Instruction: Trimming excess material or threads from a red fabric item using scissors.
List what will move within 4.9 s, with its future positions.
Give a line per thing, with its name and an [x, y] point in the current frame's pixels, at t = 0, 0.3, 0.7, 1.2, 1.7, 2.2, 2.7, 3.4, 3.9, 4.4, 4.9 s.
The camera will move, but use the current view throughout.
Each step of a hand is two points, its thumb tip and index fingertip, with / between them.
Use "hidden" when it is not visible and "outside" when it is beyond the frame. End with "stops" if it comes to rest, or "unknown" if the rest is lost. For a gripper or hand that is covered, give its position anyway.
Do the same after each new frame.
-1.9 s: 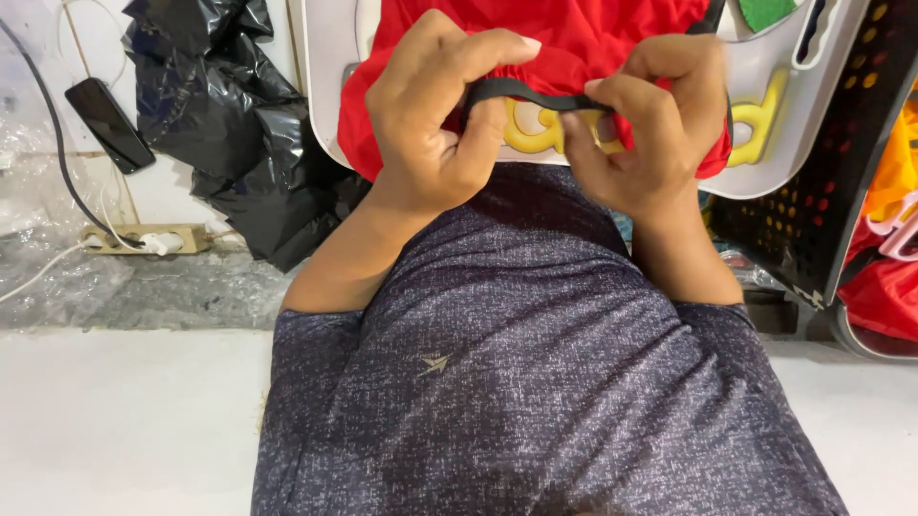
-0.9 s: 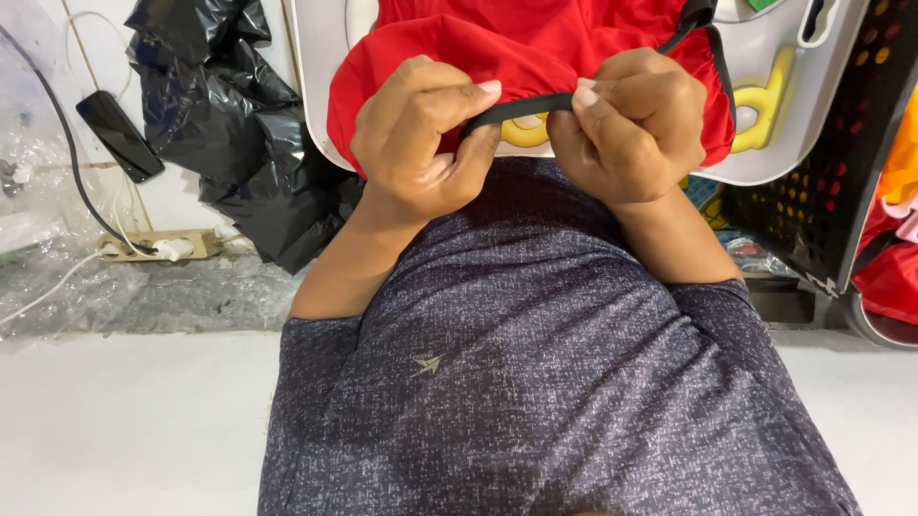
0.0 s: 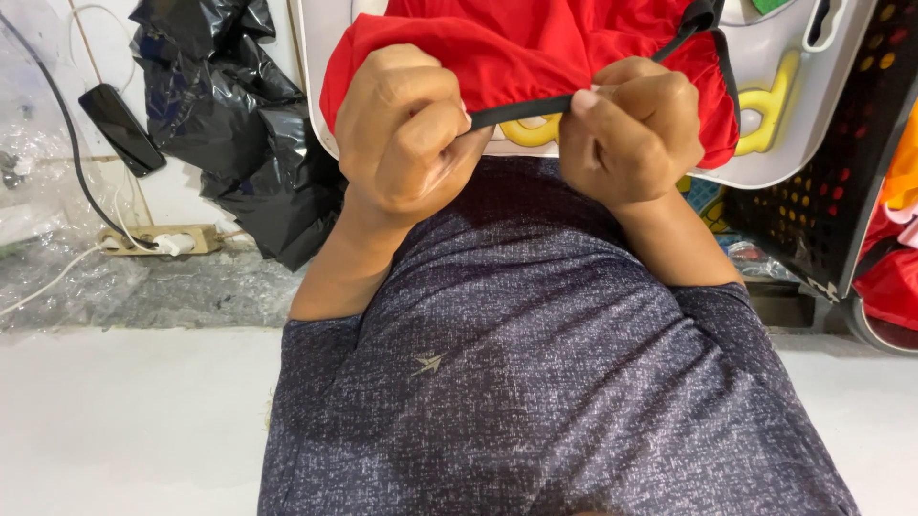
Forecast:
red fabric garment with black elastic trim: [531, 54] [529, 49] [505, 27] [466, 15] [478, 20] [496, 15] [516, 37] [514, 45] [513, 50] [508, 65] [505, 86]
left hand: [476, 80]/[458, 123] [463, 73]/[446, 117] [379, 51]/[378, 37] [357, 34]/[329, 14] [489, 82]/[506, 86] [461, 68]/[478, 81] [480, 75]/[482, 106] [444, 74]/[435, 115] [418, 74]/[415, 118] [435, 55]/[425, 41] [392, 55]/[403, 76]
right hand: [588, 75]/[589, 98] [591, 72]/[605, 94] [543, 96]/[590, 37] [597, 37]/[603, 37] [626, 57]/[633, 16] [647, 42]/[659, 35] [578, 48]/[584, 67] [628, 37]/[628, 74] [635, 37]/[644, 63] [589, 52]/[590, 58] [610, 31]/[611, 39]

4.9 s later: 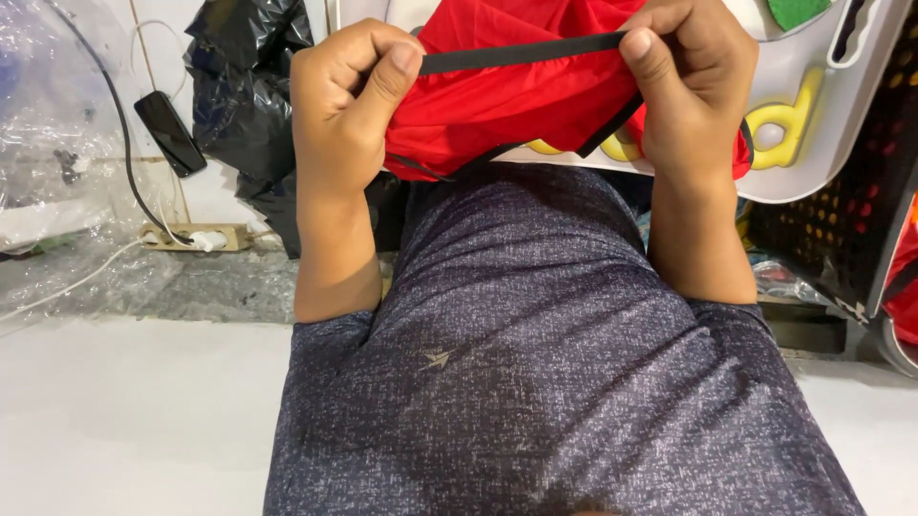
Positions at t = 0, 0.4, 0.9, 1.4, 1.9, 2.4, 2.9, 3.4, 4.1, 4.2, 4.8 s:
red fabric garment with black elastic trim: [524, 86] [535, 72] [552, 50] [552, 40] [541, 49] [536, 48] [457, 42] [538, 40] [535, 60] [537, 50] [538, 66]
left hand: [414, 53]/[425, 74] [480, 98]/[468, 87] [486, 83]/[485, 86] [500, 86]/[519, 77] [452, 57]/[446, 80] [435, 58]/[440, 95] [215, 41]/[228, 92] [395, 24]/[398, 40] [442, 46]/[448, 51] [490, 68]/[496, 73] [461, 62]/[453, 112]
right hand: [630, 34]/[631, 43] [571, 68]/[593, 37] [562, 70]/[568, 66] [551, 76]/[561, 77] [609, 49]/[607, 65] [624, 46]/[619, 62] [601, 44]/outside [681, 0]/outside [576, 70]/outside [542, 87]/[595, 25] [643, 30]/[647, 68]

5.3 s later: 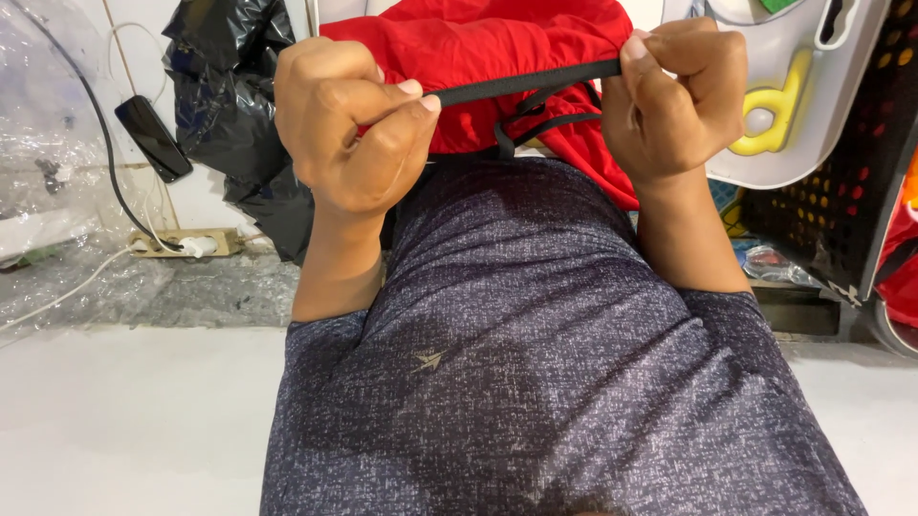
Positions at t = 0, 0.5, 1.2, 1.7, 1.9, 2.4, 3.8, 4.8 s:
red fabric garment with black elastic trim: [509, 64] [504, 66] [516, 50] [521, 89] [521, 94] [528, 100] [517, 81] [516, 78]
left hand: [424, 61]/[425, 113] [432, 65]/[427, 119] [508, 81]/[505, 71] [441, 30]/[403, 89] [444, 40]/[414, 93] [468, 67]/[470, 57] [406, 56]/[399, 100] [399, 69]/[404, 110]
right hand: [629, 26]/[633, 63] [630, 29]/[629, 66] [543, 72]/[564, 44] [606, 35]/[613, 61] [608, 37]/[630, 75] [607, 51]/[601, 67] [657, 42]/[656, 61] [651, 52]/[654, 79]

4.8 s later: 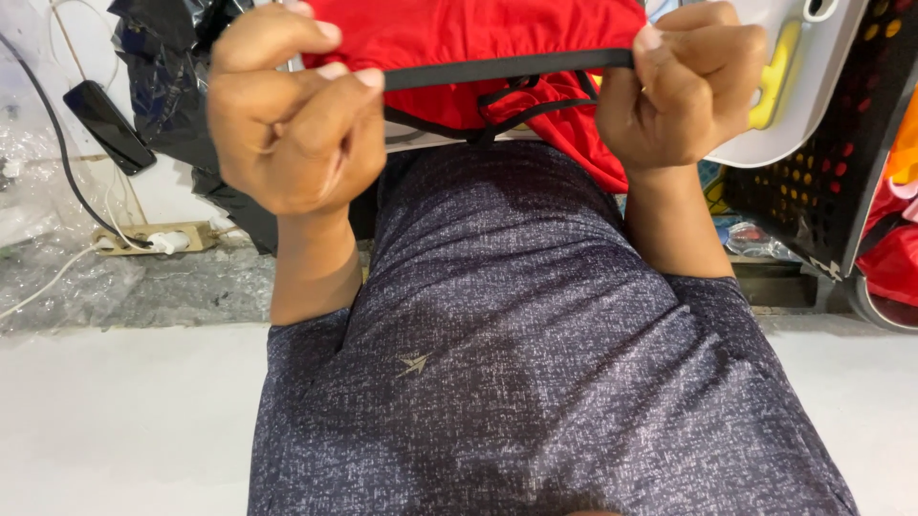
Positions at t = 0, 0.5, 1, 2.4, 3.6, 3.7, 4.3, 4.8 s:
red fabric garment with black elastic trim: [495, 54] [503, 46] [507, 51] [398, 46] [522, 38] [523, 37] stops
left hand: [366, 47]/[373, 93] [451, 33]/[452, 54] [418, 38]/[417, 92] outside [451, 26]/[446, 72] [427, 19]/[431, 72] [414, 19]/[405, 70] [433, 12]/[449, 42]
right hand: [638, 23]/[642, 52] [529, 52]/[562, 18] [607, 34]/[603, 61] [520, 102]/[531, 41] [672, 56]/[670, 81] [685, 56]/[680, 81] [729, 66]/[723, 88] [695, 79]/[698, 88]

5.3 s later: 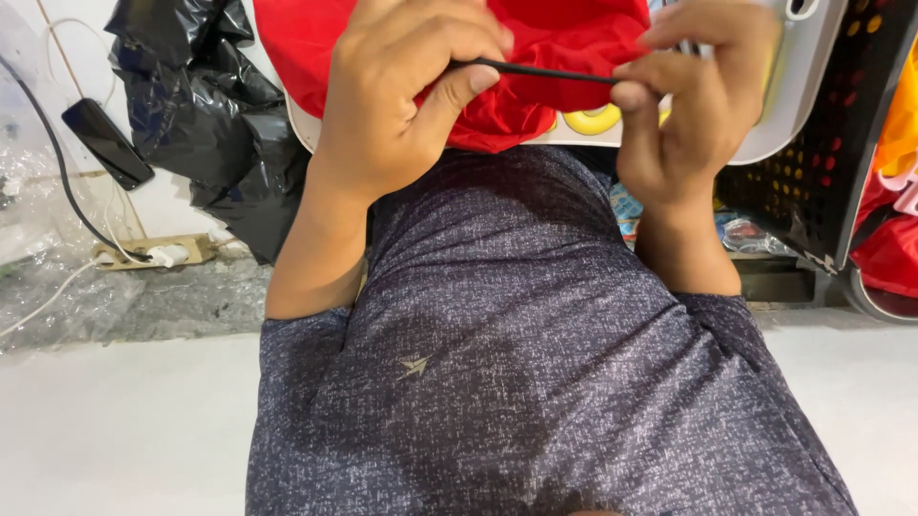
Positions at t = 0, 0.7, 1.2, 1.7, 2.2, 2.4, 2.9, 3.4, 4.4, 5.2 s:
red fabric garment with black elastic trim: [531, 54] [517, 72] [515, 72] [509, 72] [514, 49] [514, 50] [498, 53] [493, 52] [506, 50] [498, 43]
left hand: [503, 73]/[498, 66] [424, 56]/[432, 77] [411, 50]/[428, 67] [426, 44]/[435, 63] [505, 81]/[509, 66] [474, 72]/[466, 65] [365, 47]/[366, 99] [340, 36]/[342, 96] [483, 52]/[475, 81] [381, 35]/[382, 75]
right hand: [608, 73]/[627, 75] [656, 48]/[655, 70] [658, 41]/[656, 67] [643, 41]/[646, 63] [525, 93]/[576, 50] [582, 62]/[596, 73] [675, 56]/[672, 89] [699, 59]/[688, 91] [561, 64]/[567, 64] [681, 55]/[679, 72]

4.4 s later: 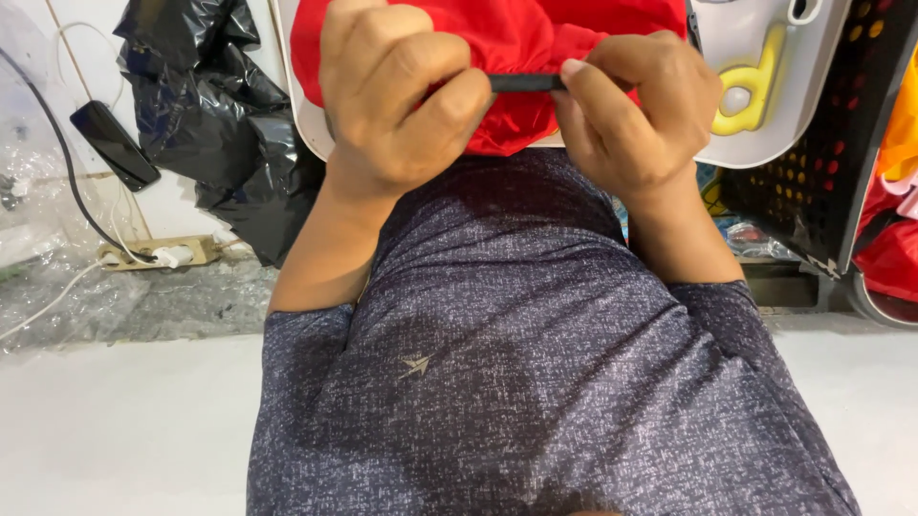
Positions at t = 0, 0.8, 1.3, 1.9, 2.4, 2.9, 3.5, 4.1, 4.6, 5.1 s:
red fabric garment with black elastic trim: [509, 52] [502, 45] [499, 46] [507, 52] [494, 67] [491, 61] [497, 63] [493, 71] [517, 49] [530, 57]
left hand: [487, 53]/[479, 81] [386, 35]/[386, 75] [357, 29]/[371, 78] [431, 54]/[435, 66] [391, 63]/[413, 79] [432, 111]/[439, 79] [411, 54]/[431, 38] [420, 84]/[439, 32] [489, 108]/[516, 22] [449, 40]/[441, 26]
right hand: [564, 67]/[570, 66] [683, 58]/[681, 75] [705, 67]/[698, 100] [657, 22]/[647, 37] [685, 13]/[667, 31] [675, 20]/[653, 34] [672, 17]/[652, 28] [615, 22]/[639, 0] [523, 67]/[498, 33] unknown

